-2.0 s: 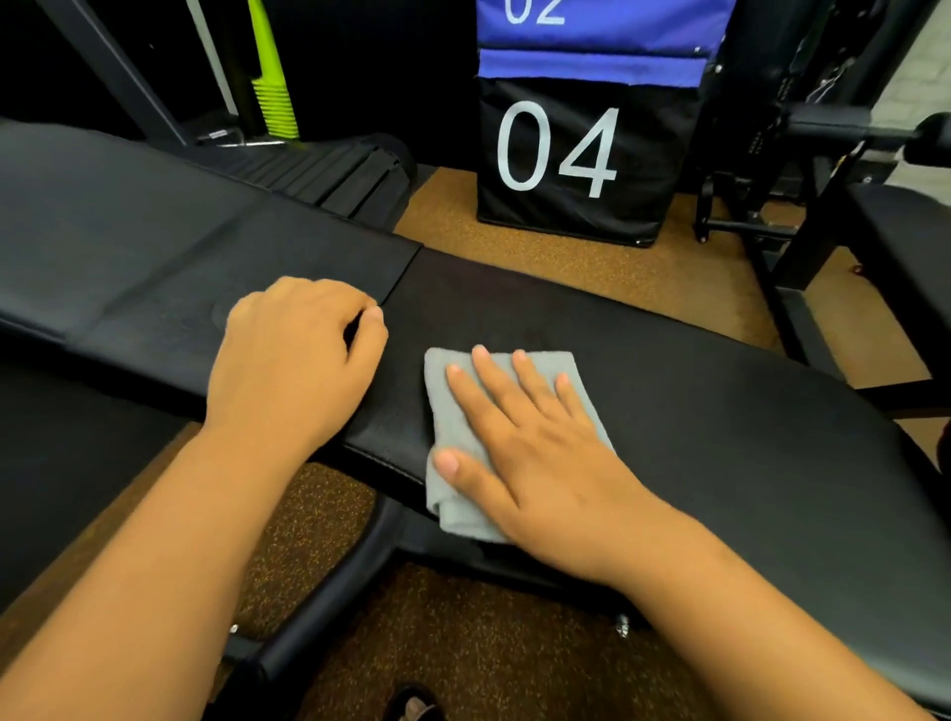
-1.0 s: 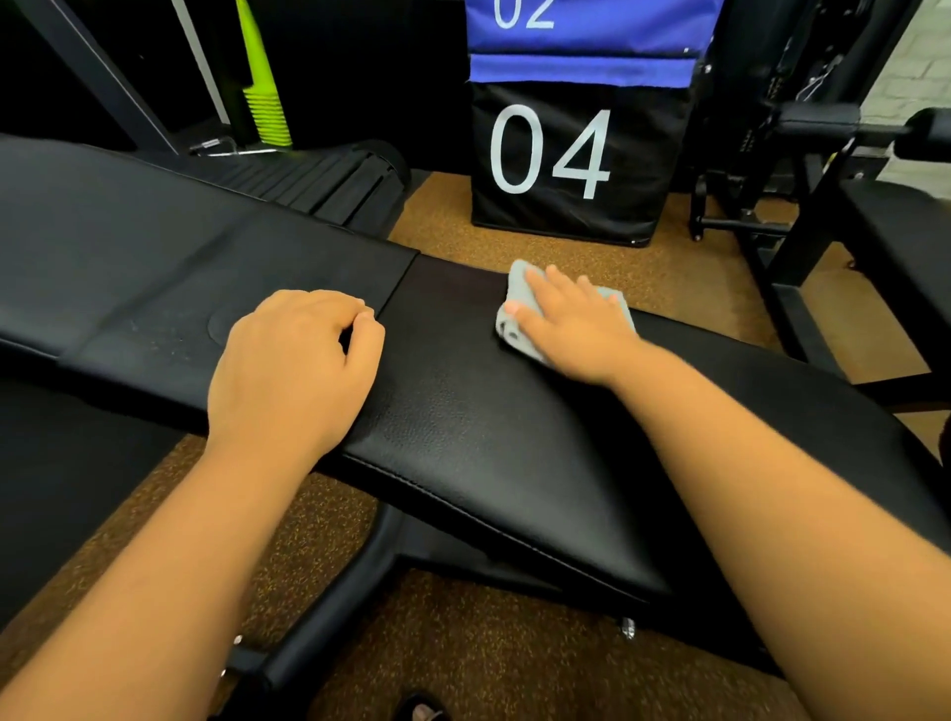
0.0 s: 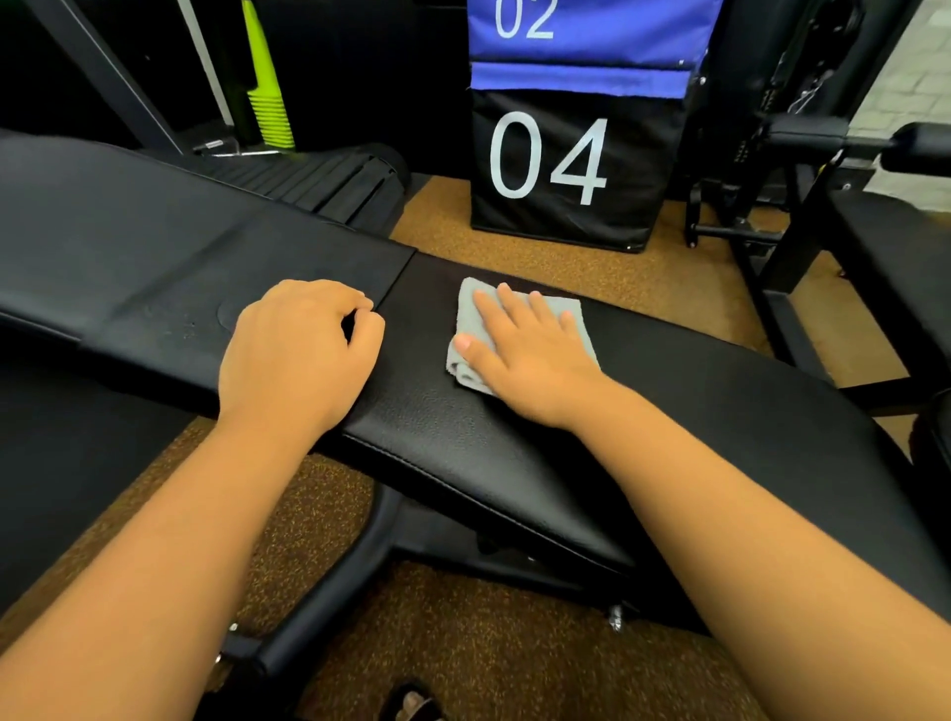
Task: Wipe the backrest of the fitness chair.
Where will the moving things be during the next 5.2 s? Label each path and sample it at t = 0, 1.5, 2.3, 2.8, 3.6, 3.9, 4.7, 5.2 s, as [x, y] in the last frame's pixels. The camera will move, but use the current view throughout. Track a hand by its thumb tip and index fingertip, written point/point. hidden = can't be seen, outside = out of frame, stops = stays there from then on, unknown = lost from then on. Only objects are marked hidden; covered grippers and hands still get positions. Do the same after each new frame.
folded gray cleaning cloth: [517, 339] [453, 268] [464, 317] [462, 293] [432, 346] [476, 317] [449, 330] [461, 338]
left hand: [360, 302]/[370, 301] [361, 307]/[369, 308] [351, 302]/[359, 312] [350, 300]/[352, 326] [347, 301]/[343, 299] [348, 298]/[346, 297] stops
right hand: [464, 337]/[481, 288] [437, 245]/[449, 257] [418, 322]/[421, 277] [412, 292]/[423, 255] [381, 354]/[385, 294] [434, 319]/[440, 274] [396, 340]/[405, 284] [410, 350]/[414, 292]

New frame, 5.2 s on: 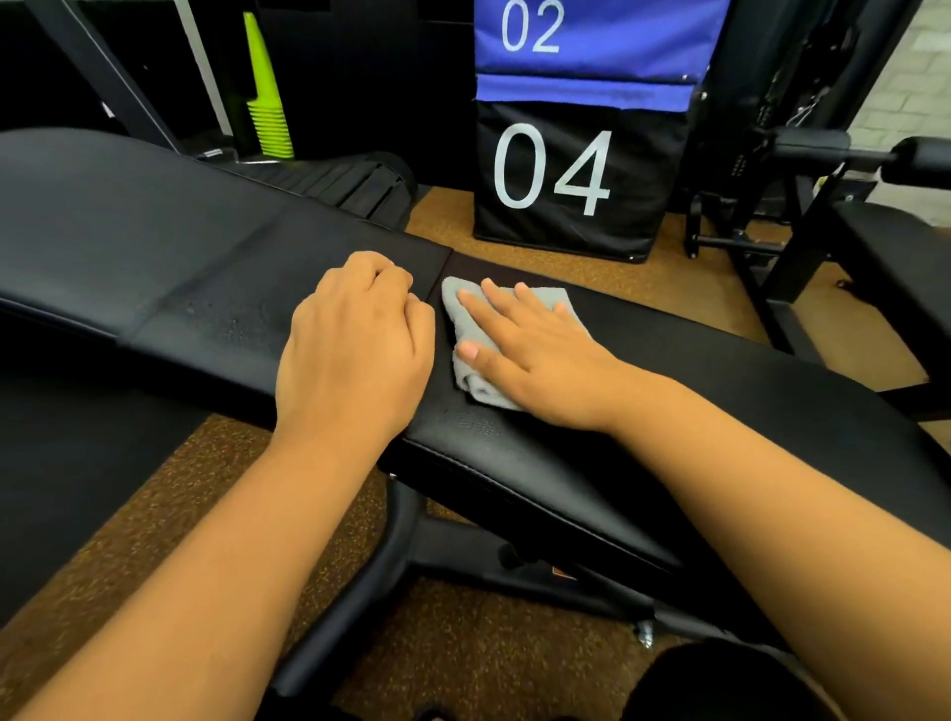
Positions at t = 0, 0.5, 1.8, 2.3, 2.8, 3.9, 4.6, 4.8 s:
folded gray cleaning cloth: [513, 339] [483, 339] [378, 346] [334, 354] [269, 338] [316, 355] [353, 286] [357, 257]
left hand: [399, 292]/[397, 291] [404, 296]/[403, 294] [249, 339]/[231, 345] [159, 344]/[214, 341] [143, 339]/[201, 348] [147, 339]/[195, 353] stops
right hand: [463, 351]/[460, 291] [445, 367]/[427, 291] [343, 374]/[284, 316] [285, 424]/[240, 317] [222, 391]/[172, 296] [263, 418]/[226, 312] [294, 302]/[282, 245] [288, 265]/[296, 220]

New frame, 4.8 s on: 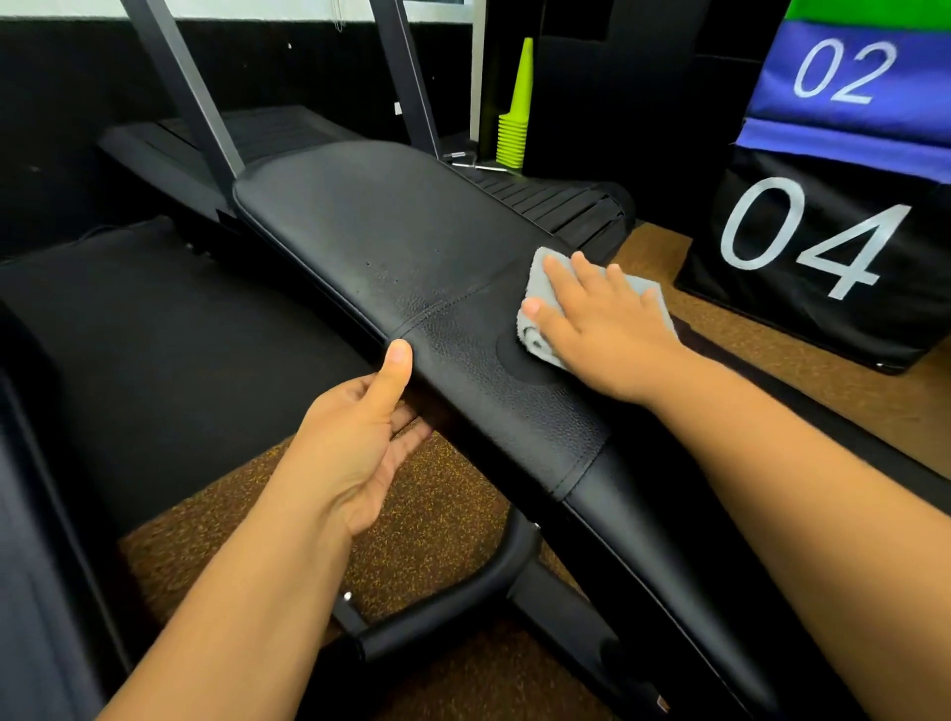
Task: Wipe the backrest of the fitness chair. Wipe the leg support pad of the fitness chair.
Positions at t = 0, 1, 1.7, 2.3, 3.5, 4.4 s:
folded gray cleaning cloth: [591, 311] [557, 279] [576, 309] [529, 342] [617, 295] [621, 289]
left hand: [407, 347]/[431, 364] [411, 336]/[346, 321] [425, 326]/[368, 317] [410, 326]/[353, 314] [650, 296]/[626, 305] [651, 270]/[619, 291]
right hand: [528, 304]/[544, 259] [525, 266]/[542, 231] [517, 307]/[534, 259] [461, 339]/[478, 279] [701, 364]/[726, 336] [706, 364]/[731, 335]

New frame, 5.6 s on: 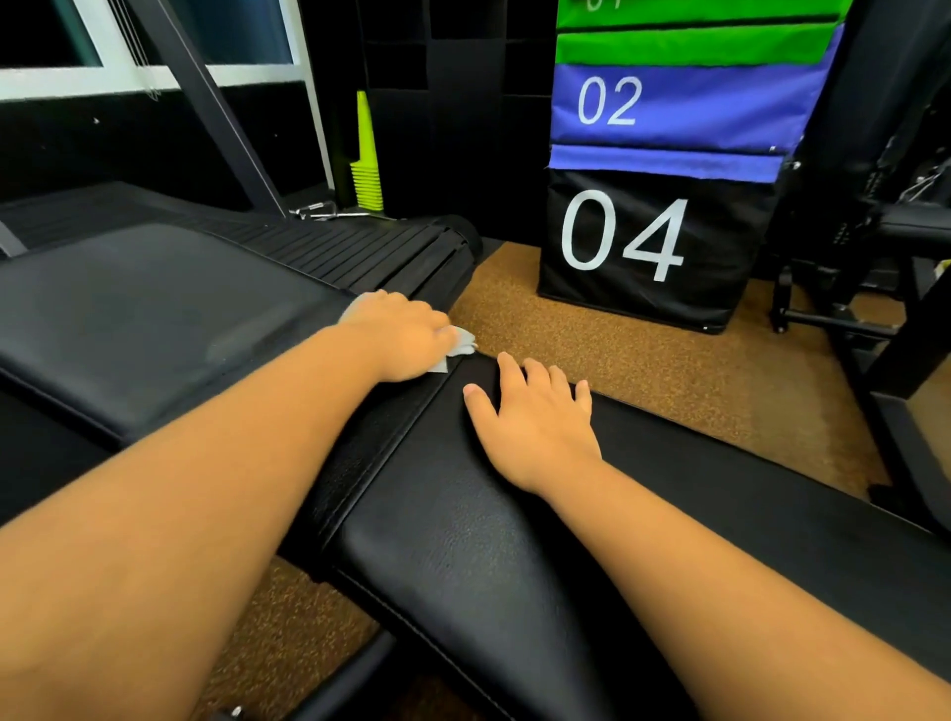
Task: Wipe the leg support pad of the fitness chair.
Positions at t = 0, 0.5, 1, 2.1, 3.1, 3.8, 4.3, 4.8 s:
folded gray cleaning cloth: [416, 334] [394, 329] [353, 324] [334, 372] [354, 430] [276, 400] [255, 353] [182, 387]
left hand: [448, 323]/[438, 332] [436, 327]/[429, 331] [395, 330]/[395, 311] [367, 378]/[377, 340] [315, 386]/[354, 344] [156, 440]/[197, 466] [217, 467]/[232, 471] [213, 479]/[233, 464]
right hand: [473, 383]/[503, 353] [473, 383]/[503, 353] [473, 383]/[503, 350] [474, 383]/[502, 353] [454, 347]/[467, 320] [235, 405]/[219, 365] [171, 373]/[200, 321] [99, 425]/[101, 354]

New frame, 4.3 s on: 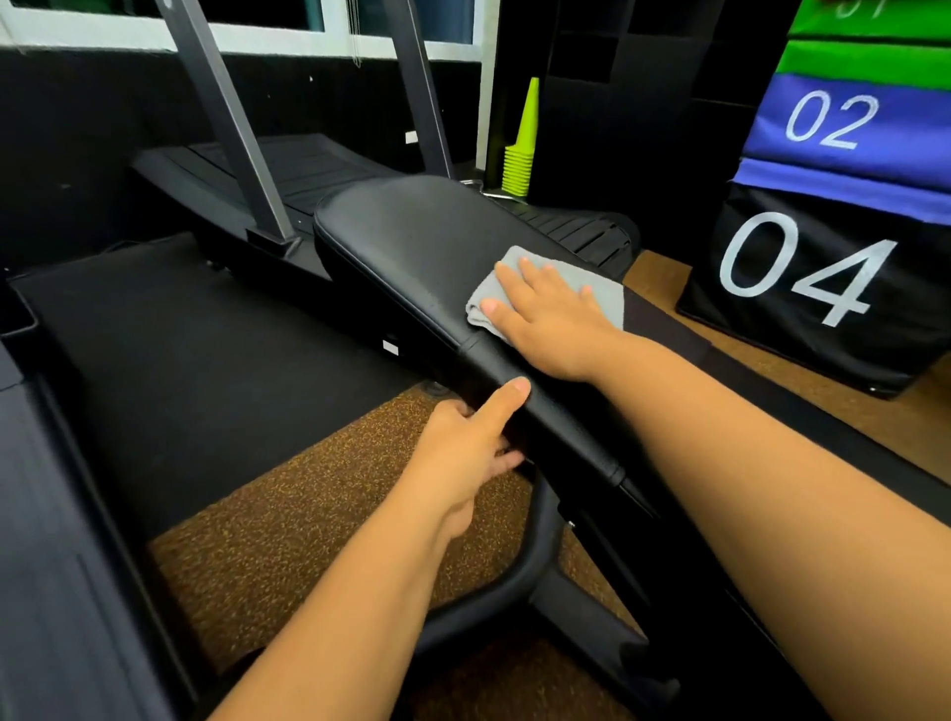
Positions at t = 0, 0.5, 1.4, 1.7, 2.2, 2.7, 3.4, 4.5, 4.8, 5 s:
folded gray cleaning cloth: [545, 300] [497, 315] [440, 298] [449, 296] [427, 304] [431, 332] [428, 326] [398, 283] [407, 295] [351, 247]
left hand: [526, 386]/[509, 394] [523, 395]/[520, 388] [423, 401]/[401, 391] [506, 274]/[497, 241] [457, 318]/[400, 276] [438, 267]/[406, 314] [460, 310]/[390, 290] [425, 269]/[364, 239] [424, 282]/[373, 245] [362, 235]/[297, 232]
right hand: [488, 301]/[499, 264] [442, 329]/[440, 273] [399, 338]/[375, 272] [550, 315]/[543, 260] [528, 318]/[569, 290] [530, 319]/[569, 292] [530, 320]/[570, 291] [529, 319]/[569, 291] [469, 316]/[496, 284] [445, 349]/[503, 276]

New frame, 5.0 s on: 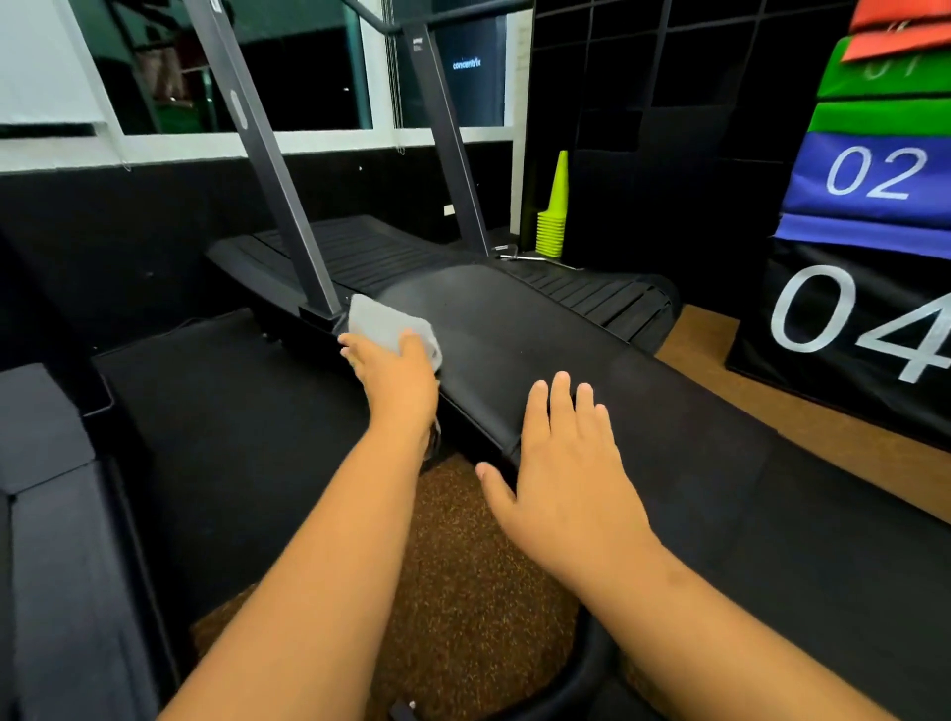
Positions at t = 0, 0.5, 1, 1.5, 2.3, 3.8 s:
folded gray cleaning cloth: [394, 343] [401, 363] [418, 364] [414, 359] [438, 382] [427, 282]
left hand: [405, 333]/[344, 331] [426, 339]/[402, 306] [457, 357]/[472, 330] [452, 350]/[465, 325] [417, 315]/[439, 269] [402, 313]/[395, 334]
right hand: [487, 454]/[545, 374] [482, 456]/[542, 376] [483, 450]/[541, 377] [486, 450]/[544, 375] [473, 354]/[474, 296] [406, 265]/[409, 273]

